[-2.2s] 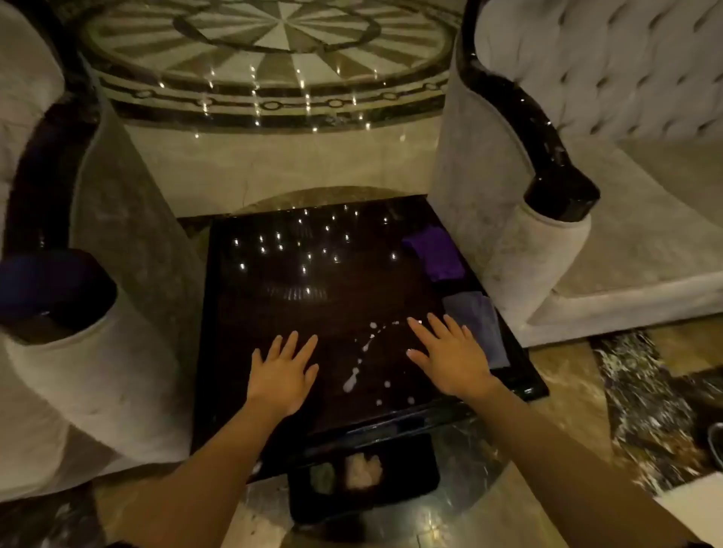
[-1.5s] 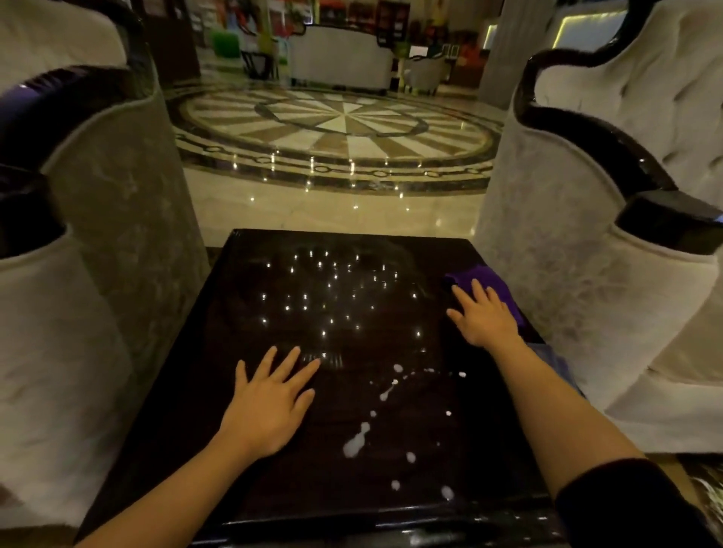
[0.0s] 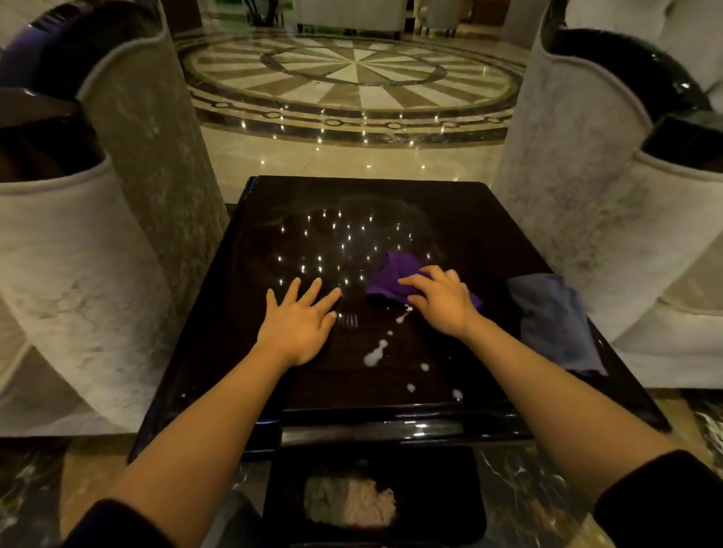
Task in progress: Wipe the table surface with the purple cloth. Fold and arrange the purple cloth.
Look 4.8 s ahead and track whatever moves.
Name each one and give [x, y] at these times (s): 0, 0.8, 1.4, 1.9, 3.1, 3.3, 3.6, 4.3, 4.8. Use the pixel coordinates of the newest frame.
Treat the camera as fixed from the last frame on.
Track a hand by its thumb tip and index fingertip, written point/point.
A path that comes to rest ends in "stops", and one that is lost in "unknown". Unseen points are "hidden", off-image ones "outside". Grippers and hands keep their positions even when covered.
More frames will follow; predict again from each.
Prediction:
purple cloth: [409, 281] [366, 446] [463, 302] [452, 319] [374, 445] [380, 435] [406, 444] [404, 443] [388, 466]
left hand: [334, 309]/[337, 283] [334, 309]/[335, 282] [334, 308]/[335, 282] [335, 309]/[336, 283] [395, 377]/[399, 396] [387, 397]/[391, 388] [377, 406]/[388, 385] [366, 418]/[383, 393] [364, 442]/[368, 410]
right hand: [408, 291]/[399, 274] [390, 486]/[361, 455] [466, 303]/[457, 282] [445, 317]/[449, 301] [383, 440]/[374, 397] [381, 439]/[392, 360] [417, 466]/[422, 405] [437, 419]/[418, 402] [434, 444]/[422, 411]

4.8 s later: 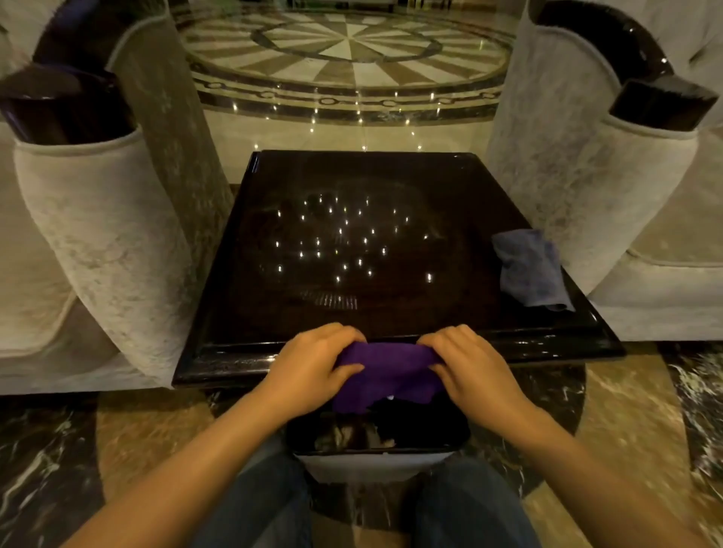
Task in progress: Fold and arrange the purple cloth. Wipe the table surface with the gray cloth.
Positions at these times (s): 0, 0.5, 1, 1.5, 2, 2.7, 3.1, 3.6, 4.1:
purple cloth: [387, 374] [394, 364] [392, 350] [395, 251] [385, 299] [367, 289] [463, 175] [483, 196] [490, 202]
left hand: [367, 359]/[370, 336] [369, 349]/[371, 335] [365, 328]/[368, 307] [360, 242]/[361, 221] [361, 285]/[357, 271] [311, 258]/[309, 231] [313, 260]/[311, 236] stops
right hand: [425, 362]/[415, 337] [438, 363]/[428, 336] [435, 338]/[426, 314] [437, 247]/[432, 226] [412, 288]/[408, 281] [386, 296]/[365, 272] [474, 185]/[476, 162] [480, 205]/[490, 189] [488, 232]/[498, 206]

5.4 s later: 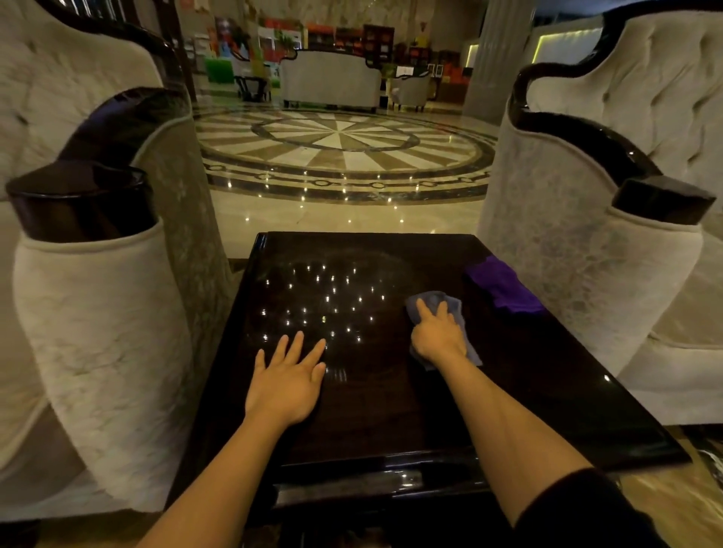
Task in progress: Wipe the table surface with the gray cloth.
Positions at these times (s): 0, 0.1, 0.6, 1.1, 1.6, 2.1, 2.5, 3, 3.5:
gray cloth: [442, 324] [421, 325] [372, 403] [508, 415] [527, 341] [436, 390] [398, 464] [558, 339] [556, 342]
right hand: [421, 333]/[425, 296] [403, 328]/[398, 295] [373, 419]/[331, 402] [492, 414]/[451, 387] [497, 339]/[497, 312] [398, 390]/[387, 349] [386, 464]/[344, 437] [515, 338]/[501, 305] [514, 352]/[526, 324]

